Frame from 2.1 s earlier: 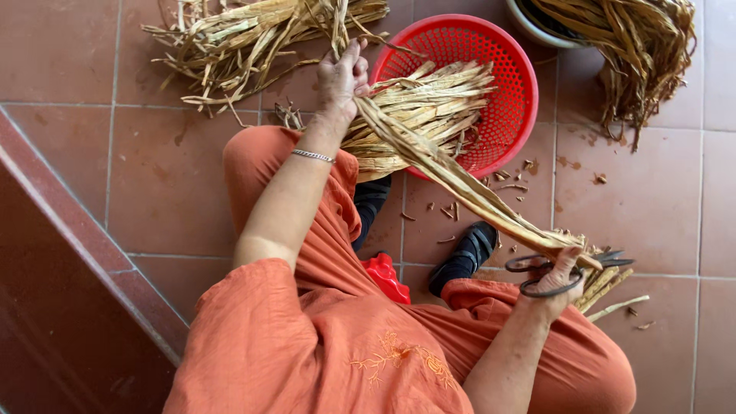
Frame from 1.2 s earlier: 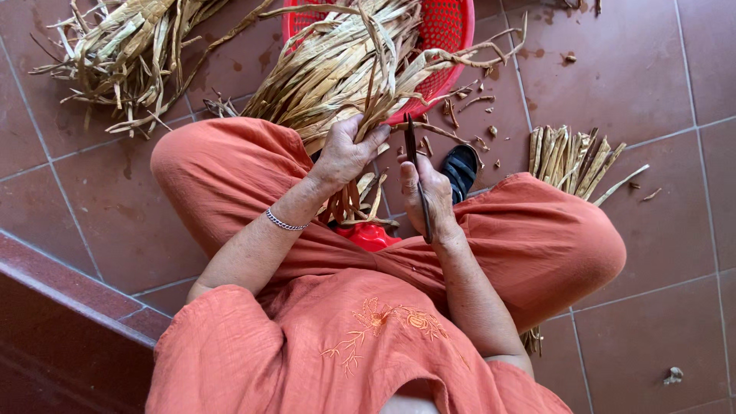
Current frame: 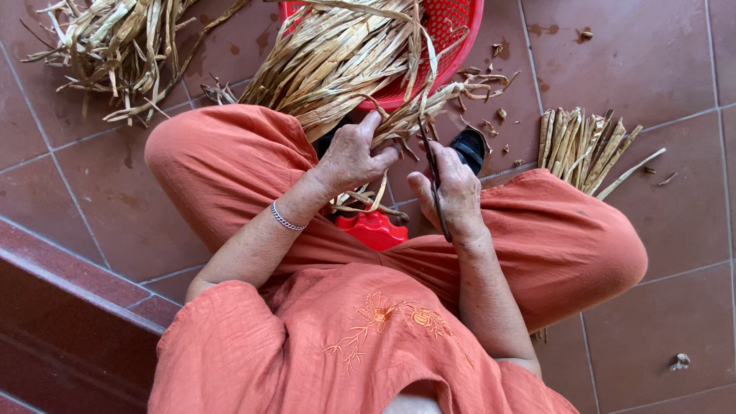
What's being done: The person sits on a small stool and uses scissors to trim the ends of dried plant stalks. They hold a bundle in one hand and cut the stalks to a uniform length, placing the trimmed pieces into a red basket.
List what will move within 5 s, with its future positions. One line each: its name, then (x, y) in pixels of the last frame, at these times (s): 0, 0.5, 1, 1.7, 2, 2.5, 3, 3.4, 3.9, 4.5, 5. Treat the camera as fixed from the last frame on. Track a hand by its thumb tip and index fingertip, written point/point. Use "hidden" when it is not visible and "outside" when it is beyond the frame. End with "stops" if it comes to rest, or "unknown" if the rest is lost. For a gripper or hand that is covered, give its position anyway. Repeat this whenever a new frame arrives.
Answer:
black metal scissors: (434, 173) (436, 172) (439, 173) (432, 178) (502, 157) (442, 171) (427, 171) (435, 168) (430, 177) (464, 160) (483, 151)
bundle of dried stalks: (391, 127) (394, 138) (393, 140) (393, 148) (370, 130) (368, 144) (373, 146) (376, 149) (380, 161) (373, 153) (323, 126)
left hand: (397, 149)/(386, 121) (400, 161)/(391, 126) (401, 156)/(401, 138) (396, 150)/(395, 146) (375, 141)/(381, 128) (360, 153)/(368, 137) (373, 153)/(378, 131) (376, 158)/(381, 137) (375, 170)/(383, 151) (364, 166)/(371, 147) (325, 133)/(329, 127)
right hand: (410, 174)/(426, 145) (411, 185)/(434, 151) (410, 191)/(439, 145) (419, 167)/(428, 160) (518, 152)/(479, 141) (435, 161)/(433, 156) (425, 167)/(407, 173) (429, 168)/(418, 155) (420, 173)/(420, 166) (455, 149)/(453, 145) (504, 143)/(456, 143)

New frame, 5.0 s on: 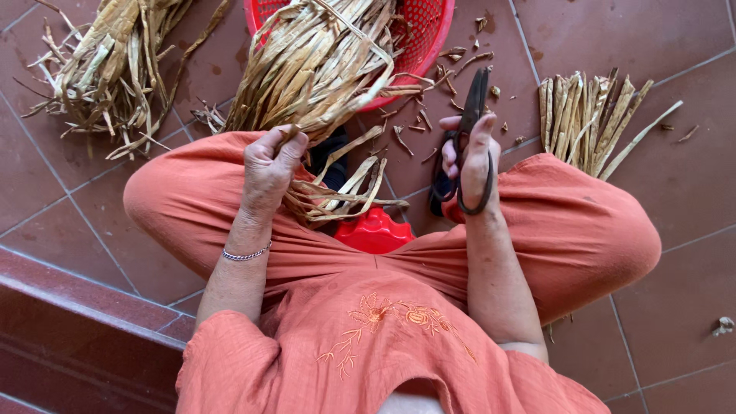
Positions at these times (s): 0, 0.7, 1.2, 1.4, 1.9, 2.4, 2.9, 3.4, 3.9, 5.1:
black metal scissors: (469, 132) (421, 155) (419, 151) (422, 146) (427, 147) (452, 132) (398, 102) (351, 64) (528, 52) (429, 148)
bundle of dried stalks: (301, 132) (301, 138) (307, 146) (307, 144) (306, 149) (244, 126) (158, 124) (270, 226) (186, 216) (235, 134)
single dried stalk: hidden hidden hidden hidden hidden hidden hidden (303, 89) outside hidden
left hand: (304, 138)/(308, 132) (285, 141)/(292, 142) (299, 152)/(304, 147) (300, 152)/(305, 145) (295, 152)/(300, 147) (235, 134)/(244, 118) (140, 146)/(180, 133) (222, 252)/(266, 229) (144, 180)/(169, 172) (189, 91)/(205, 88)
right hand: (487, 122)/(442, 128) (406, 141)/(403, 125) (416, 143)/(396, 138) (422, 143)/(401, 148) (428, 144)/(411, 162) (453, 120)/(429, 128) (374, 89)/(384, 89) (337, 17)/(323, 27) (523, 7)/(531, 1) (418, 119)/(418, 129)

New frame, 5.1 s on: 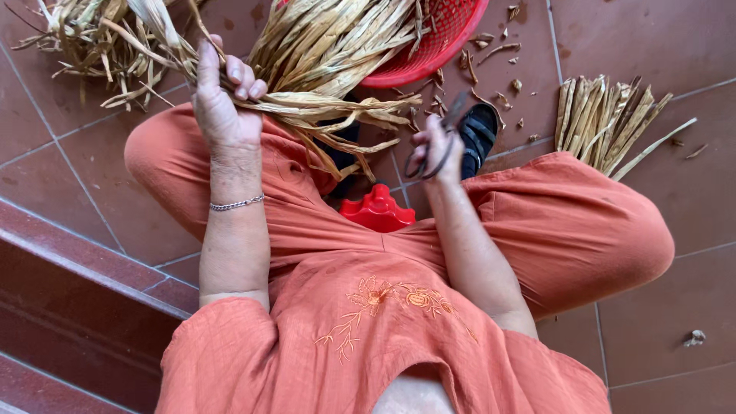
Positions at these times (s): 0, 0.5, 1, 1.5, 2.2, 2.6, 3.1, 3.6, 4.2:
black metal scissors: (442, 136) (395, 133) (414, 122) (430, 101) (550, 143) outside (557, 275) (536, 273) (561, 268)
bundle of dried stalks: (247, 98) (293, 90) (320, 99) (300, 76) (533, 97) outside (640, 239) (615, 116) (615, 116)
left hand: (204, 45)/(221, 44) (319, 79)/(323, 80) (344, 97)/(344, 98) (321, 47)/(343, 51) (404, 90)/(392, 13) (348, 96)/(350, 80) (344, 97)/(347, 85) (322, 39)/(315, 25) (356, 33)/outside
right hand: (435, 105)/(432, 115) (390, 131)/(382, 109) (403, 119)/(398, 118) (395, 130)/(412, 93) (551, 96)/(571, 90) outside (597, 277)/(592, 270) (573, 239)/(541, 240) (568, 249)/(557, 260)

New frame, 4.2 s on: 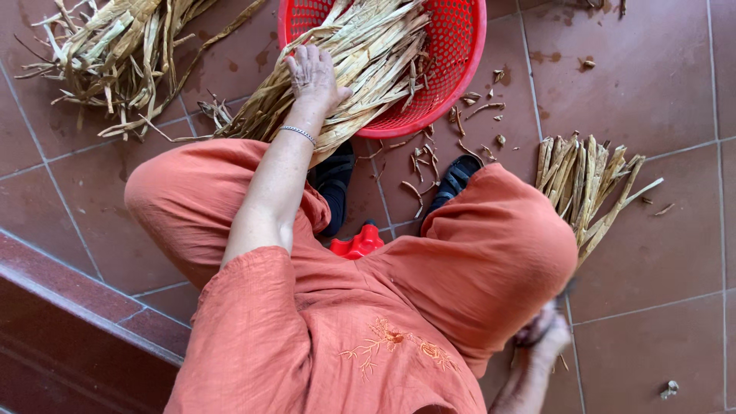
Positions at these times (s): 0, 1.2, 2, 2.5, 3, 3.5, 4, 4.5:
black metal scissors: (541, 316) (445, 148) (429, 157) (436, 176) (437, 177) (441, 175) (424, 179) (424, 178)
bundle of dried stalks: (339, 75) (435, 124) (367, 137) (378, 154) (377, 155) (377, 157) (376, 158) (370, 159)
left hand: (356, 89)/(322, 41) (389, 206)/(384, 158) (389, 143)/(387, 135) (398, 167)/(396, 155) (395, 169)/(394, 165) (394, 174)/(391, 171) (390, 164)/(393, 147) (383, 155)/(388, 150)
right hand: (547, 298)/(537, 308) (413, 139)/(422, 122) (421, 160)/(415, 140) (432, 177)/(424, 157) (430, 176)/(420, 175) (437, 170)/(425, 172) (415, 173)/(411, 175) (417, 173)/(412, 167)

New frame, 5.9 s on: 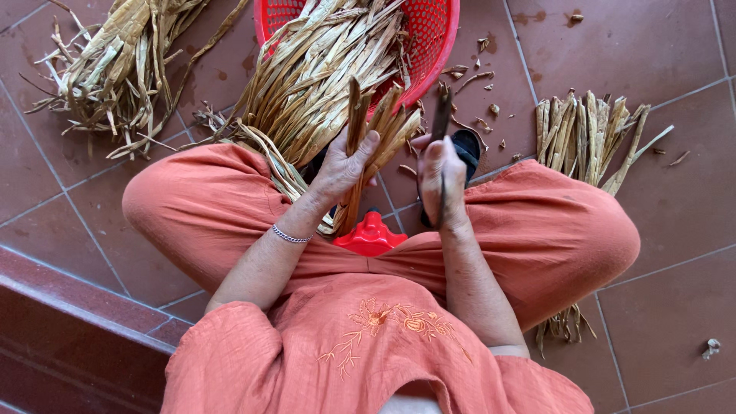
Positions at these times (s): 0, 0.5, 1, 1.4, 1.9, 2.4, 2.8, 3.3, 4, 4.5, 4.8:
black metal scissors: (440, 144) (414, 160) (422, 150) (406, 158) (407, 164) (407, 160) (411, 156) (420, 150) (424, 152) (467, 134) (432, 142)
bundle of dried stalks: (368, 144) (361, 142) (369, 142) (365, 147) (367, 148) (369, 146) (368, 147) (371, 144) (374, 145) (370, 143) (392, 149)
left hand: (376, 138)/(379, 130) (374, 141)/(371, 125) (381, 147)/(382, 135) (370, 134)/(380, 133) (380, 142)/(379, 136) (381, 142)/(381, 137) (383, 145)/(383, 139) (387, 141)/(388, 134) (389, 145)/(391, 140) (383, 146)/(381, 132) (407, 168)/(402, 130)
right hand: (435, 145)/(415, 148) (404, 150)/(402, 149) (418, 146)/(410, 154) (399, 155)/(399, 163) (394, 156)/(399, 147) (399, 154)/(404, 163) (402, 149)/(405, 162) (416, 143)/(405, 150) (426, 143)/(406, 166) (459, 124)/(446, 125) (395, 148)/(411, 132)

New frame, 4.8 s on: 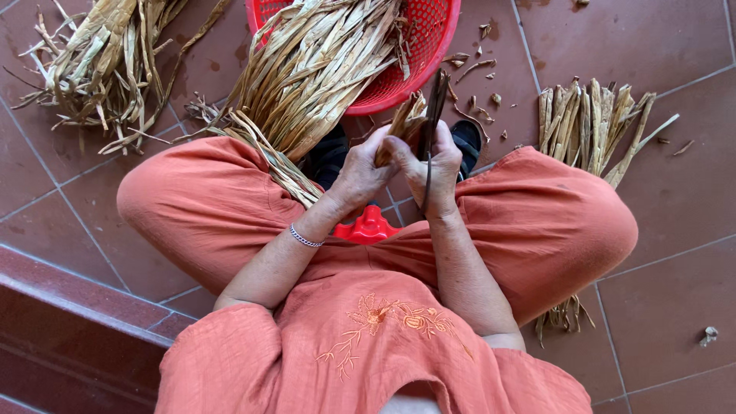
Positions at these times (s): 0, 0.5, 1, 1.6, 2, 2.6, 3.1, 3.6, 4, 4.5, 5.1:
black metal scissors: (432, 132) (462, 123) (433, 131) (413, 147) (412, 148) (433, 137) (428, 139) (433, 134) (414, 150) (432, 132) (448, 136)
bundle of dried stalks: (391, 140) (382, 146) (361, 130) (358, 134) (358, 137) (354, 135) (387, 136) (369, 133) (355, 132) (364, 130) (385, 131)
left hand: (407, 160)/(400, 120) (393, 159)/(402, 148) (381, 137)/(380, 127) (378, 139)/(375, 128) (378, 145)/(377, 133) (374, 145)/(375, 136) (402, 148)/(386, 122) (386, 146)/(388, 132) (373, 139)/(374, 131) (380, 139)/(378, 116) (392, 149)/(383, 104)
right hand: (394, 139)/(410, 122) (423, 128)/(433, 105) (414, 130)/(415, 114) (405, 140)/(400, 147) (402, 139)/(400, 145) (432, 123)/(410, 142) (397, 142)/(406, 131) (415, 134)/(410, 128) (404, 145)/(401, 140) (412, 133)/(409, 134) (405, 139)/(421, 139)

